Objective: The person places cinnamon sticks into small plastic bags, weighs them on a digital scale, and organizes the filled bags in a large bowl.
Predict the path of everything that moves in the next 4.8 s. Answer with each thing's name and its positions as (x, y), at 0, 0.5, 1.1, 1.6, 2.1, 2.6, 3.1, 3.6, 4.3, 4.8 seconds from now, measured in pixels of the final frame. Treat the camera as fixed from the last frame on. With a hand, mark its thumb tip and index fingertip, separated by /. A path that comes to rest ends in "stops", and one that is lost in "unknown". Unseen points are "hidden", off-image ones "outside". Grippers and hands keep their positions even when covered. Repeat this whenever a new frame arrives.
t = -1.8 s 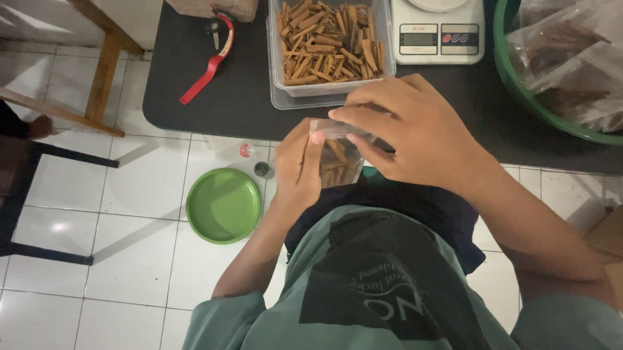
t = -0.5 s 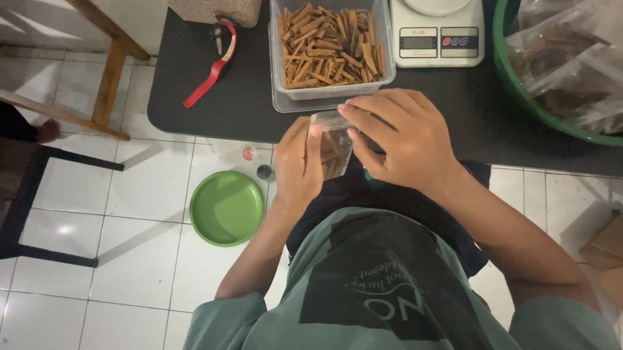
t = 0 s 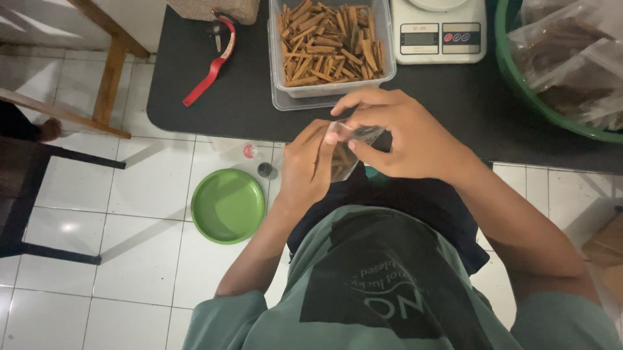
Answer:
small clear zip bag filled with cinnamon sticks: (346, 153) (349, 157) (352, 151) (346, 151) (344, 160) (364, 87) (418, 2) outside outside outside
left hand: (330, 135)/(345, 136) (336, 136)/(343, 151) (341, 136)/(344, 137) (335, 128)/(340, 137) (345, 128)/(348, 137) (339, 117)/(336, 118) outside outside outside outside
right hand: (350, 143)/(340, 139) (346, 151)/(341, 150) (349, 137)/(356, 113) (363, 130)/(359, 134) (361, 139)/(375, 151) (413, 69)/(415, 98) (467, 9)/(474, 5) outside (393, 83)/(389, 53) (394, 82)/(390, 51)

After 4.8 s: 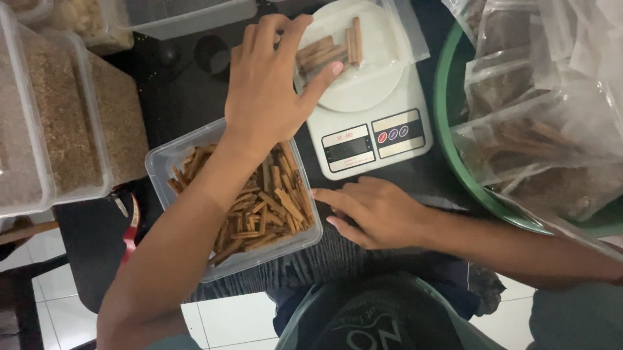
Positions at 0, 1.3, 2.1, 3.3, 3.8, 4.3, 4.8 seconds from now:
small clear zip bag filled with cinnamon sticks: (358, 47) (362, 69) outside (603, 206) (622, 212) (609, 218) (609, 218)
left hand: (336, 66)/(309, 23) (346, 96)/(342, 55) outside (595, 236)/outside outside outside outside
right hand: (332, 218)/(315, 194) (381, 178)/(371, 159) outside (601, 218)/(602, 216) (613, 236)/(615, 212) outside outside

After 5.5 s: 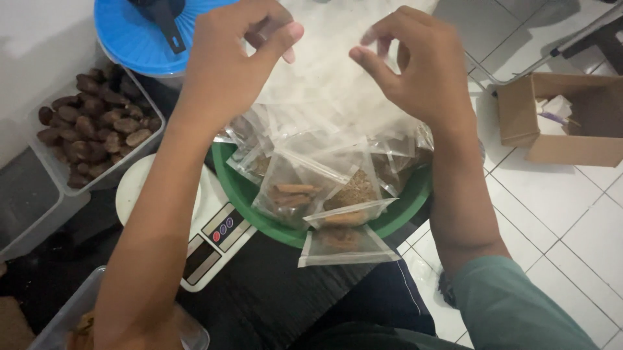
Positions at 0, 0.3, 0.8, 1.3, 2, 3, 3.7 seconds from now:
empty clear zip bag: (329, 53) (320, 59) hidden hidden outside outside outside
left hand: (298, 28)/(293, 49) (258, 37)/(274, 50) (135, 221)/(175, 185) outside outside outside outside
right hand: (350, 50)/(368, 48) (362, 42)/(382, 59) (427, 6)/(432, 23) unknown

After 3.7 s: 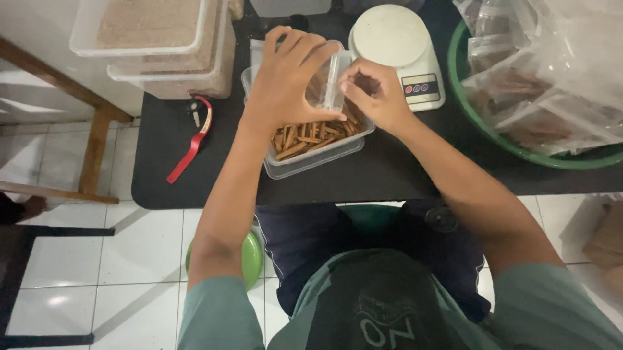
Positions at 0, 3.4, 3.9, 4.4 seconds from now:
empty clear zip bag: (311, 78) hidden hidden (285, 71)
right hand: (342, 83)/(340, 89) (333, 100)/(332, 77) (326, 124)/(322, 121) (323, 144)/(320, 141)

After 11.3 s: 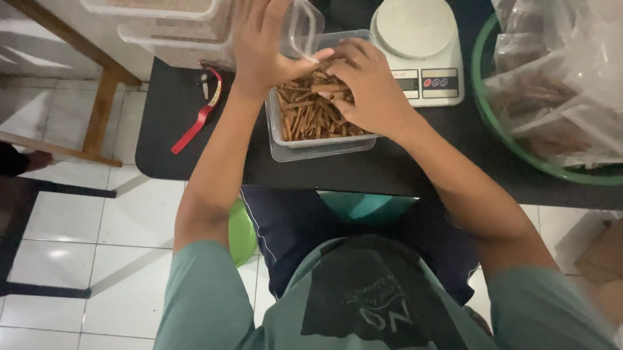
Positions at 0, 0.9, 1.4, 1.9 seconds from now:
empty clear zip bag: (294, 27) (299, 34) (302, 38) (309, 45)
handful of cinnamon sticks: (333, 89) (336, 65) (354, 45) (357, 40)
right hand: (335, 96)/(327, 73) (331, 69)/(321, 53) (357, 45)/(347, 25) (352, 46)/(356, 30)

